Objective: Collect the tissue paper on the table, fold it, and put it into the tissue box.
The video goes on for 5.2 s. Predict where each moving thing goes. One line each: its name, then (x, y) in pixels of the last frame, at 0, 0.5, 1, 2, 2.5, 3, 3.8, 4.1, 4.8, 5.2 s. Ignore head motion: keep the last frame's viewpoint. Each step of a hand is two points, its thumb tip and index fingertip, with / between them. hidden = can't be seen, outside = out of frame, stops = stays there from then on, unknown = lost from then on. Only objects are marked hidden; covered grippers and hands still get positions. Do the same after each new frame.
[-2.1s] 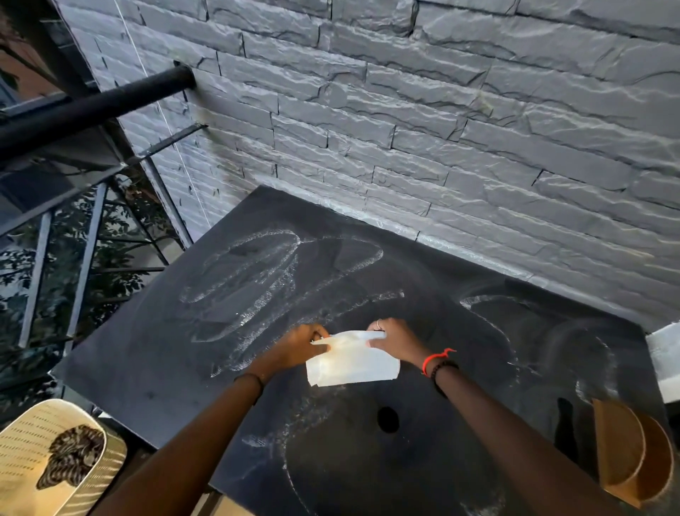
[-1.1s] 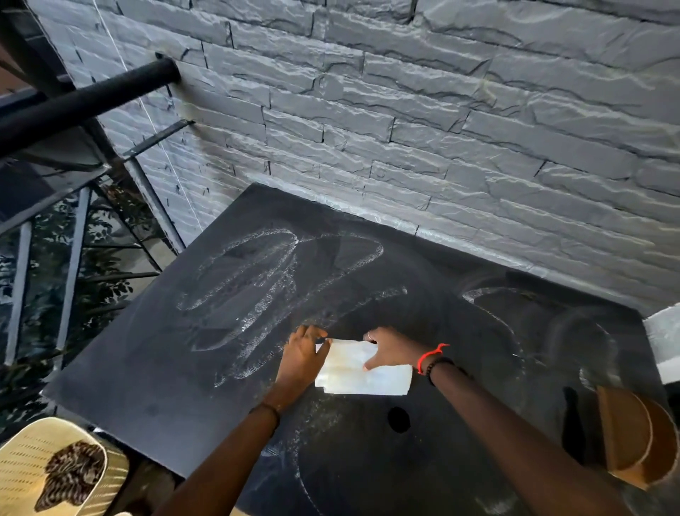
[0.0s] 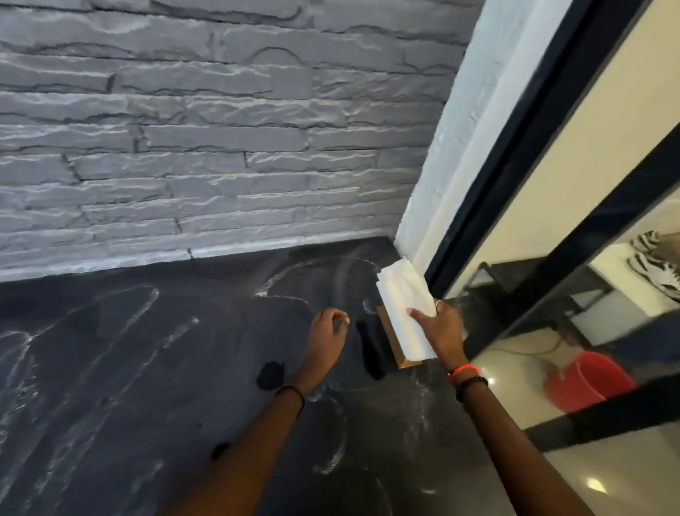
white tissue paper stack: (407, 310) (413, 310) (406, 311) (407, 319) (365, 316) (148, 429) outside outside outside outside
brown wooden tissue holder: (395, 343) (395, 343) (395, 343) (399, 336) (355, 332) (134, 465) outside outside outside outside
left hand: (344, 322)/(345, 321) (386, 312)/(383, 311) (381, 316)/(380, 316) (396, 327)/(404, 324) (351, 327)/(353, 318) (131, 456)/(150, 440) outside outside outside outside
right hand: (409, 309)/(420, 313) (419, 313)/(425, 317) (411, 309)/(416, 313) (418, 315)/(414, 333) (376, 314)/(375, 328) (168, 413)/(161, 436) outside outside outside outside

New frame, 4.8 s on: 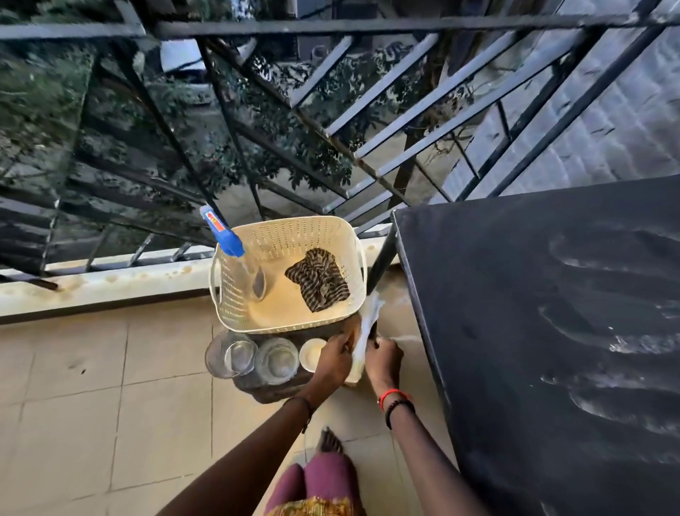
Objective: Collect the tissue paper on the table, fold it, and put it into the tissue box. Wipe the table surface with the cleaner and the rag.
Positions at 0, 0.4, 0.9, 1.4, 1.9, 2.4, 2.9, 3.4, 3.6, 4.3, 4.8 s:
white tissue paper stack: (364, 336) (362, 326) (359, 330) (344, 343) stops
brown wooden tissue holder: (354, 340) (356, 348) (359, 347) (354, 362) hidden hidden hidden hidden hidden hidden hidden
clear spray bottle with blue nozzle: (240, 262) (240, 262) (240, 262) (240, 262) (240, 262) (237, 272) (236, 252) (338, 164) (433, 160) (653, 232) outside
dark checkered rag: (318, 279) (318, 279) (318, 279) (318, 279) (318, 279) (312, 276) (304, 261) (447, 232) (593, 268) outside outside
left hand: (351, 347)/(355, 346) (342, 348)/(349, 345) (338, 347)/(344, 334) (260, 315)/(228, 296) (266, 258)/(203, 229) (248, 241)/(235, 229) (246, 214)/(228, 202) (388, 89)/(373, 69) (533, 58)/(517, 34) outside outside
right hand: (370, 336)/(365, 353) (360, 343)/(357, 347) (367, 344)/(367, 339) (365, 287)/(360, 283) (320, 268)/(336, 273) (312, 275)/(326, 274) (300, 259)/(313, 253) (447, 222)/(434, 215) (613, 250)/(583, 232) outside outside

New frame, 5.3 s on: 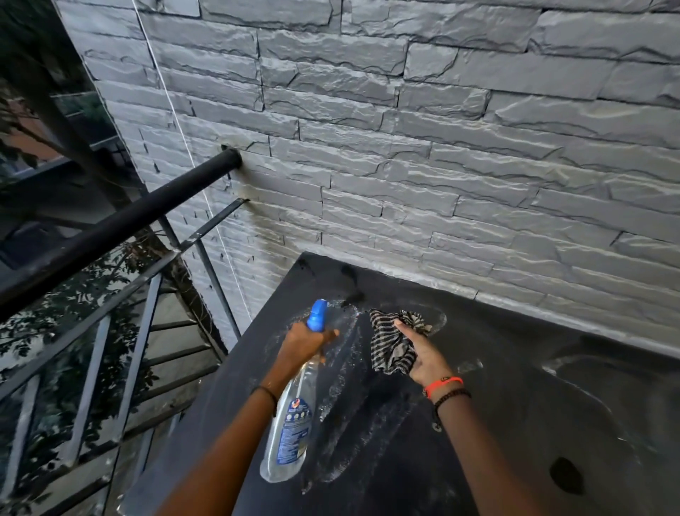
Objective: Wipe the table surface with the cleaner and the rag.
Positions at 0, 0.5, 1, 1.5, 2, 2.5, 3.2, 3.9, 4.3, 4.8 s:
clear spray bottle with blue nozzle: (294, 410) (245, 489) outside outside outside outside outside outside (85, 510) (106, 484)
dark checkered rag: (395, 340) (358, 366) (356, 413) (312, 453) (288, 499) (281, 470) (265, 465) (264, 435) (165, 466) (307, 384)
left hand: (336, 335)/(324, 340) (281, 390)/(270, 401) (257, 473)/(249, 482) outside outside outside (120, 469)/(111, 477) (107, 415)/(104, 422) (113, 397)/(105, 406) (134, 381)/(124, 390)
right hand: (390, 325)/(385, 327) (352, 351)/(348, 353) (349, 397)/(343, 395) (303, 434)/(300, 431) (273, 493)/(287, 477) (269, 498)/(262, 462) (279, 501)/(243, 474) (284, 458)/(250, 448) (156, 515)/outside (326, 407)/(292, 388)

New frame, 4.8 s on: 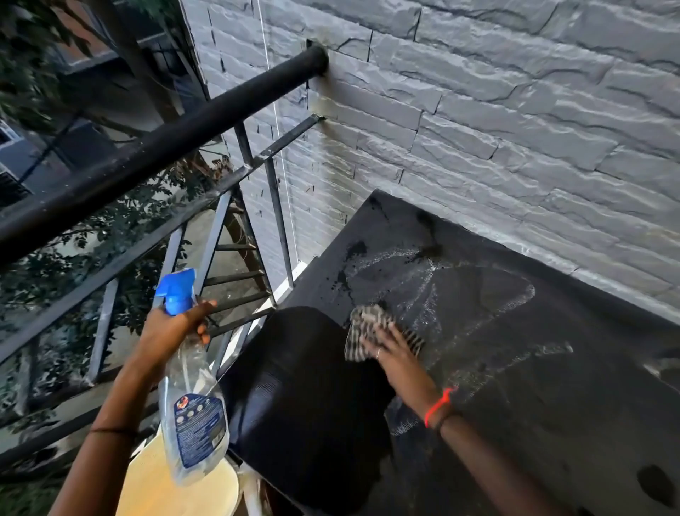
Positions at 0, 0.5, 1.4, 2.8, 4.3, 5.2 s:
clear spray bottle with blue nozzle: (191, 399) (224, 378) (255, 341) (299, 288) (312, 280) (417, 360)
dark checkered rag: (378, 334) (340, 359) (370, 318) (366, 249) (400, 205) (535, 275)
left hand: (216, 303)/(206, 310) (247, 287)/(238, 293) (278, 257)/(270, 263) (326, 216)/(316, 219) (342, 215)/(334, 219) (479, 317)/(465, 316)
right hand: (396, 361)/(363, 335) (360, 387)/(327, 376) (390, 340)/(360, 331) (377, 273)/(354, 261) (411, 210)/(394, 200) (543, 294)/(533, 275)

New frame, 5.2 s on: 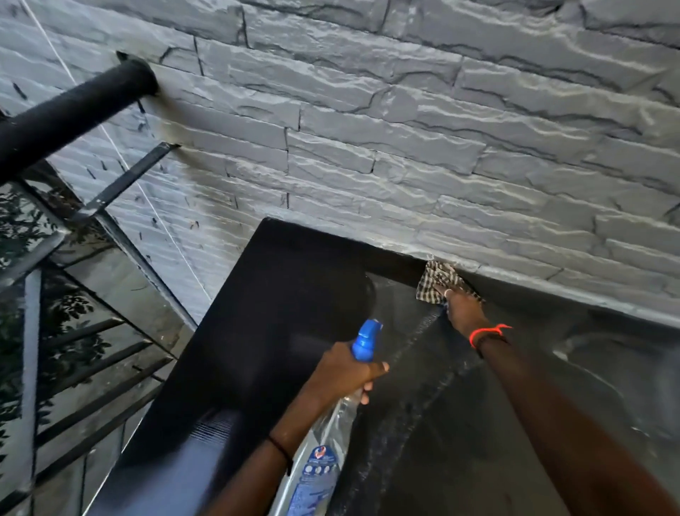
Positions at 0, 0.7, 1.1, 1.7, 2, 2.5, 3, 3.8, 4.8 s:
clear spray bottle with blue nozzle: (324, 447) outside outside outside outside outside outside outside outside
dark checkered rag: (443, 284) (426, 289) (351, 374) (381, 283) (332, 339) (417, 321) (339, 448) (339, 437) (380, 506)
left hand: (387, 366)/(372, 371) (338, 510)/outside (327, 480)/(309, 495) (318, 453)/(300, 465) (316, 428)/(296, 444) (307, 432)/(288, 442) (295, 440)/(276, 450) (320, 467)/(302, 476) outside
right hand: (454, 303)/(441, 283) (433, 305)/(416, 289) (370, 392)/(339, 370) (385, 289)/(377, 283) (360, 357)/(325, 342) (434, 347)/(409, 324) (354, 501)/(323, 481) (345, 471)/(317, 445) outside

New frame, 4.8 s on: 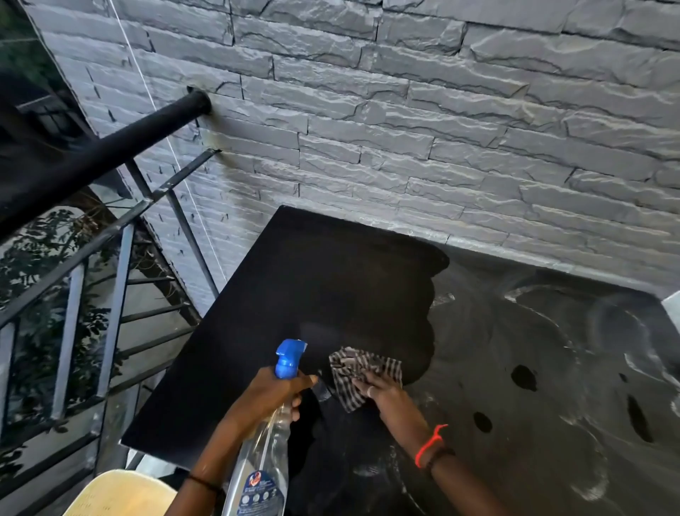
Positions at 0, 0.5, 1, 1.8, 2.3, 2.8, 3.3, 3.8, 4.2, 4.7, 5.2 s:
clear spray bottle with blue nozzle: (265, 463) outside outside outside outside outside outside outside outside outside outside
dark checkered rag: (363, 376) (398, 362) (394, 361) (370, 459) (280, 469) (330, 426) outside (359, 465) outside outside outside
left hand: (317, 379)/(304, 386) (329, 460)/(313, 467) outside (256, 513)/outside (212, 515)/outside outside (246, 496)/(226, 502) (296, 488)/(281, 488) (374, 480)/(357, 483) (471, 461)/(454, 464) outside
right hand: (383, 416)/(352, 396) (414, 386)/(388, 361) (401, 379)/(384, 363) (408, 489)/(362, 464) (296, 487)/(270, 473) (341, 453)/(318, 426) outside (374, 488)/(350, 459) outside outside outside

